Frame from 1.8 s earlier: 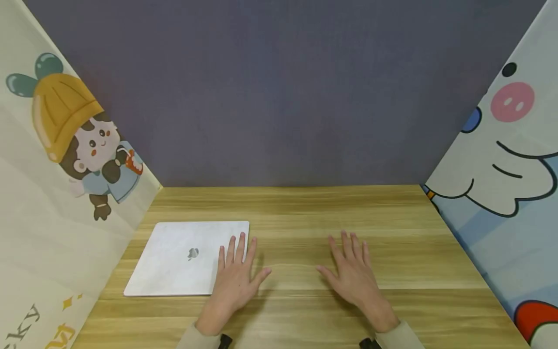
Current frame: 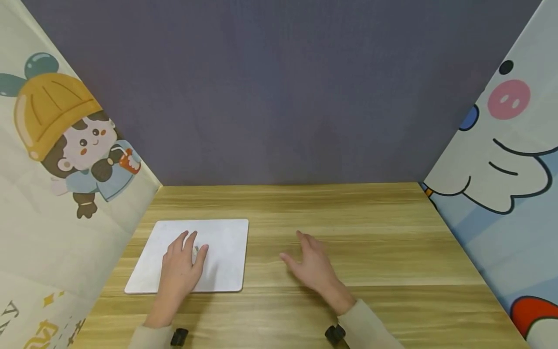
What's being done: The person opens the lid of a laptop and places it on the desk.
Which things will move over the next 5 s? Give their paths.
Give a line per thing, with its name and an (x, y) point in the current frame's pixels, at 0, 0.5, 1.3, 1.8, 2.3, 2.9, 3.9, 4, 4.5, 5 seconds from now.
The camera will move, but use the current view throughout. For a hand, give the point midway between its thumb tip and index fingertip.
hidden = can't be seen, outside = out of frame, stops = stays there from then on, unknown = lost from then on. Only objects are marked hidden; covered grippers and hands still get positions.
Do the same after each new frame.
left hand: (201, 241) (186, 240) (153, 247) (144, 246) (141, 249) (138, 251) (137, 253) (137, 253) (142, 252) (146, 253)
right hand: (292, 244) (281, 244) (254, 256) (247, 255) (238, 257) (230, 260) (228, 261) (228, 262) (234, 254) (237, 258)

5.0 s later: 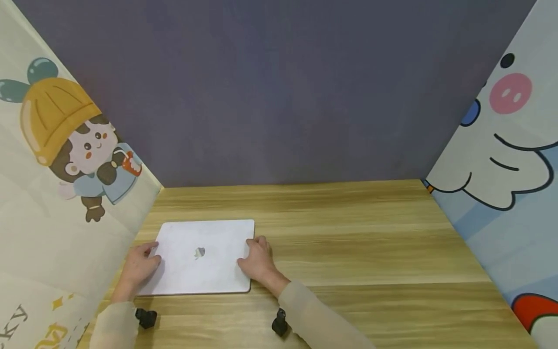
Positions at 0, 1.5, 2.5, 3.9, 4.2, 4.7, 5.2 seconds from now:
silver Apple laptop: (200, 255) (213, 251) (229, 251) (245, 251) (248, 251) (255, 251) (262, 251)
left hand: (154, 253) (170, 250) (185, 250) (203, 251) (206, 252) (213, 251) (221, 251)
right hand: (245, 253) (260, 249) (275, 248) (291, 247) (293, 248) (300, 247) (307, 247)

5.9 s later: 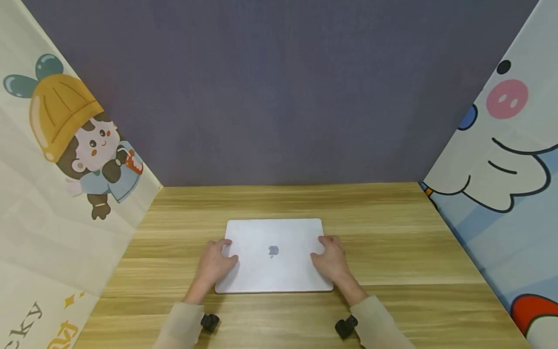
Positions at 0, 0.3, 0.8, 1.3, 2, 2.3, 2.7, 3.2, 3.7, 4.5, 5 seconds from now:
silver Apple laptop: (274, 253) (278, 254) (283, 257) (292, 257) (296, 256) (298, 253) (297, 254) (297, 254) (297, 254) (297, 254) (290, 263)
left hand: (233, 253) (238, 252) (244, 255) (253, 256) (257, 256) (258, 257) (258, 260) (261, 265) (258, 266) unknown
right hand: (319, 248) (323, 248) (331, 253) (339, 254) (343, 253) (345, 252) (344, 262) (340, 279) unknown

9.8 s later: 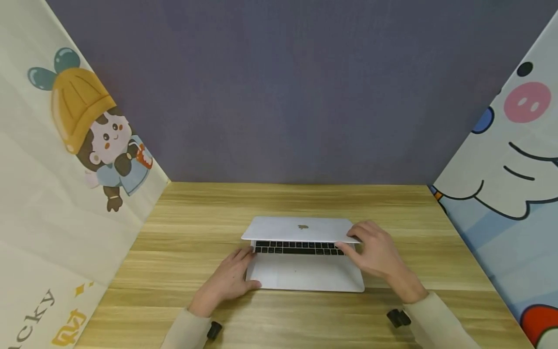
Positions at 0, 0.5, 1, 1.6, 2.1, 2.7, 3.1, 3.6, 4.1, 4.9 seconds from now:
silver Apple laptop: (303, 250) (303, 250) (304, 250) (305, 246) (304, 243) (305, 239) (303, 236) (303, 233) (303, 231) (304, 228)
right hand: (345, 244) (347, 233) (348, 223) (347, 213) (345, 204) (344, 194) (342, 187) (340, 180) (338, 173) (337, 166)

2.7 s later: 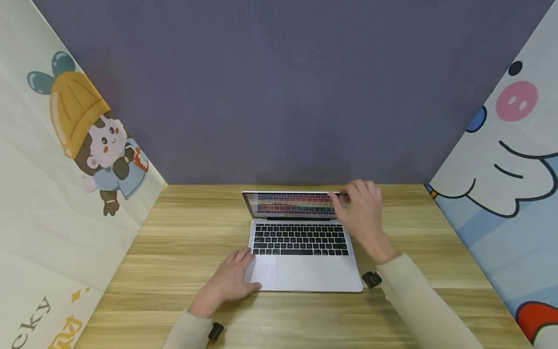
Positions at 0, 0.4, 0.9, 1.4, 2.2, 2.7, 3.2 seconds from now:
silver Apple laptop: (301, 240) (300, 237) (300, 234) (300, 231) stops
right hand: (339, 195) (338, 188) (335, 180) (333, 174) (333, 167) stops

